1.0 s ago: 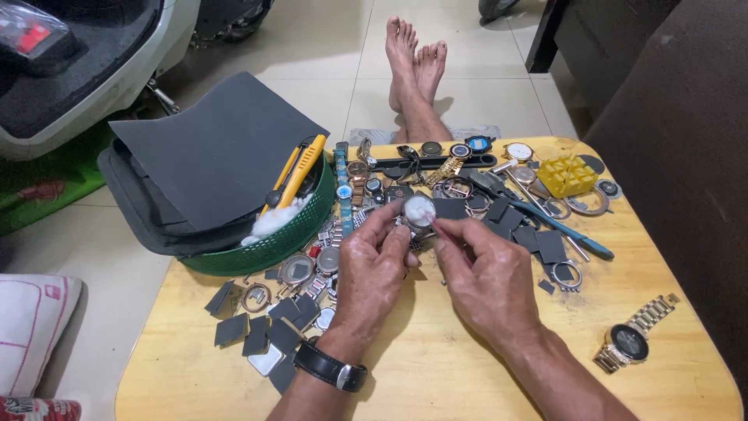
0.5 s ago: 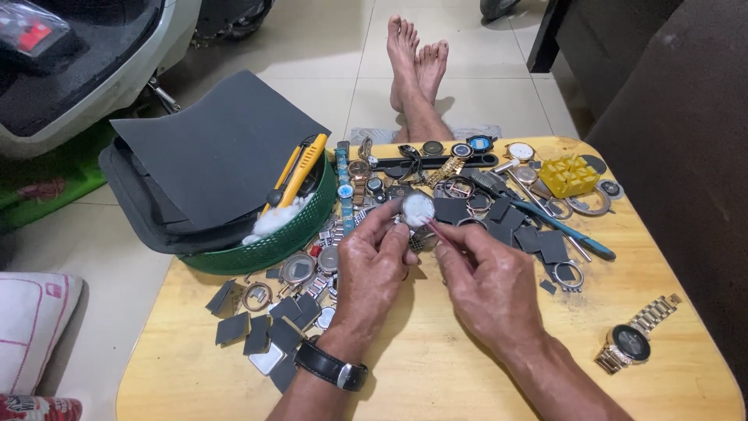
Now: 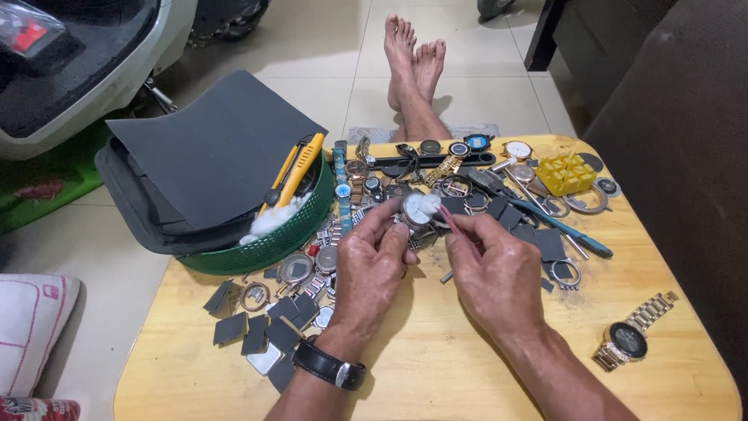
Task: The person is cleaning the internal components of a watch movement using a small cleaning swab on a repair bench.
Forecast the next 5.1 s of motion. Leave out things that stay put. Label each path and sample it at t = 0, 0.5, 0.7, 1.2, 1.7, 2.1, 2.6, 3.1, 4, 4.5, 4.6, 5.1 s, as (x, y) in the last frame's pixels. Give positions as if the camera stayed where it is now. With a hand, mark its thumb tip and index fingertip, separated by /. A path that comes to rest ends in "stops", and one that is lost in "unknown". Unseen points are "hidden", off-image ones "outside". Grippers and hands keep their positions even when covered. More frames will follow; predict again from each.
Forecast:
red-handled cotton cleaning swab: (445, 216) (435, 224) (432, 218) (433, 225) (427, 228) (432, 226) (434, 218) (436, 219) (429, 227) (426, 218) (432, 223) (442, 217)
right hand: (455, 241)/(448, 222) (444, 251)/(441, 230) (437, 238)/(434, 219) (443, 251)/(437, 229) (437, 250)/(427, 231) (441, 247)/(433, 226) (444, 242)/(437, 224) (450, 245)/(440, 227) (439, 254)/(433, 235) (434, 241)/(428, 223) (441, 248)/(435, 226) (453, 241)/(445, 224)

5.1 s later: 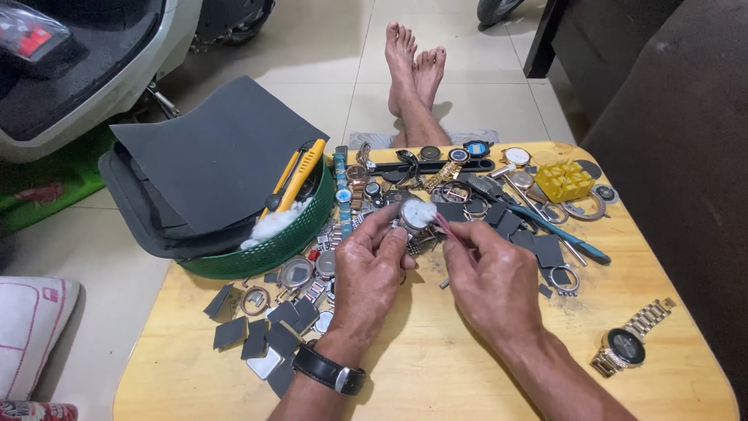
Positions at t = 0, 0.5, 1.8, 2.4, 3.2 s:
red-handled cotton cleaning swab: (442, 222) (437, 216) (434, 213) (429, 232) (443, 224)
right hand: (453, 247)/(445, 229) (445, 244)/(439, 224) (441, 238)/(434, 217) (437, 257)/(432, 237) (457, 247)/(446, 230)

